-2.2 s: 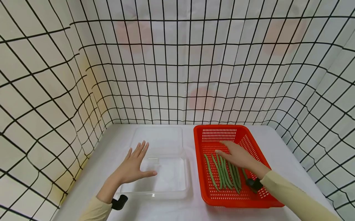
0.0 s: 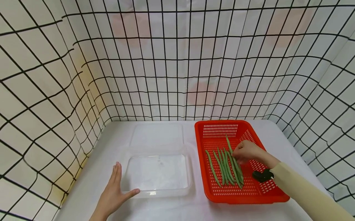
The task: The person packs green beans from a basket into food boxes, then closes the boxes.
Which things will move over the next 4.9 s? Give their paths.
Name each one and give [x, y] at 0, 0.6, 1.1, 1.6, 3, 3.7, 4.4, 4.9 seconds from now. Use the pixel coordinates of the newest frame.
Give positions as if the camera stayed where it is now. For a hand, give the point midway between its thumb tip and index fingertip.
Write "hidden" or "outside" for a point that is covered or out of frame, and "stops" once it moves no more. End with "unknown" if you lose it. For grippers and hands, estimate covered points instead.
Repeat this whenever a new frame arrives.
green bean: [232, 153] [185, 147] [149, 162] [139, 168] stops
right hand: [235, 156] [187, 147] [151, 162] [141, 169] [182, 147] [236, 157] [239, 163] [238, 163]

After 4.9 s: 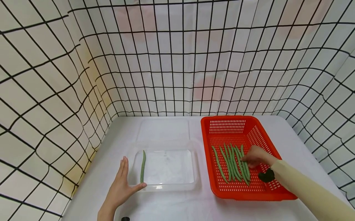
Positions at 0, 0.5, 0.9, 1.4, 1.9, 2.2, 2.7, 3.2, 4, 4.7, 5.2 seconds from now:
green bean: [245, 161] [245, 158] [230, 149] [202, 145] [172, 152] [160, 159] [152, 164] [152, 167] [146, 167] stops
right hand: [246, 160] [245, 155] [231, 146] [203, 141] [173, 148] [162, 155] [154, 161] [154, 164] [179, 147] [232, 145] [243, 155]

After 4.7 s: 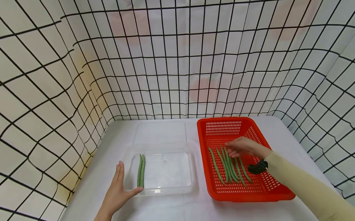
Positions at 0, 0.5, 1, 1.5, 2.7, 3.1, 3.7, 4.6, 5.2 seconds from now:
green bean: [243, 166] [243, 166] [242, 166] [239, 166] [225, 152] [208, 148] [172, 154] [150, 168] [146, 174]
right hand: [228, 147] [239, 155] [241, 160] [238, 160] [226, 148] [209, 142] [174, 148] [152, 164] [154, 166]

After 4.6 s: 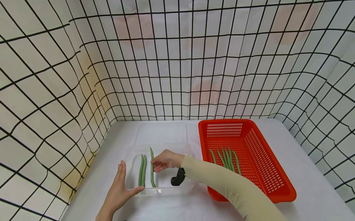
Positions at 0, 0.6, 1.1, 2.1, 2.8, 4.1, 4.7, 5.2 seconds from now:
green bean: [152, 167] [148, 173] stops
green bean: [239, 167] [239, 167] [239, 167] [239, 167] [239, 169] [231, 156] [210, 152] [185, 154]
right hand: [154, 164] [155, 165] [160, 160] [225, 148] [238, 162] [231, 148] [210, 144] [185, 146]

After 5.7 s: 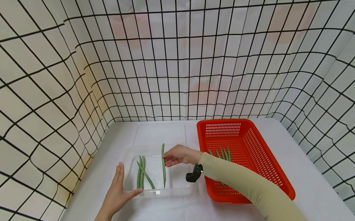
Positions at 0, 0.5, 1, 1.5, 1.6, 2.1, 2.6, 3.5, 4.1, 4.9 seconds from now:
green bean: [164, 165] [156, 168] [152, 172] stops
green bean: [230, 158] [230, 158] [230, 158] [230, 158] [230, 158] [230, 158] [230, 158] [228, 163] [228, 160] [212, 150]
right hand: [165, 157] [158, 162] [158, 165] [167, 157] [172, 153] [213, 144] [230, 159] [230, 161] [232, 157] [214, 147]

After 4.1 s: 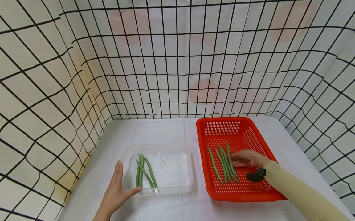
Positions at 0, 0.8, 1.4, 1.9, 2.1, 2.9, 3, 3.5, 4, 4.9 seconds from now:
green bean: [229, 159] [213, 149] [178, 153] [160, 162] [158, 164] [157, 170] stops
right hand: [231, 156] [214, 146] [180, 151] [162, 161] [159, 163] [160, 166] [161, 165] [172, 152] [203, 137] [228, 154]

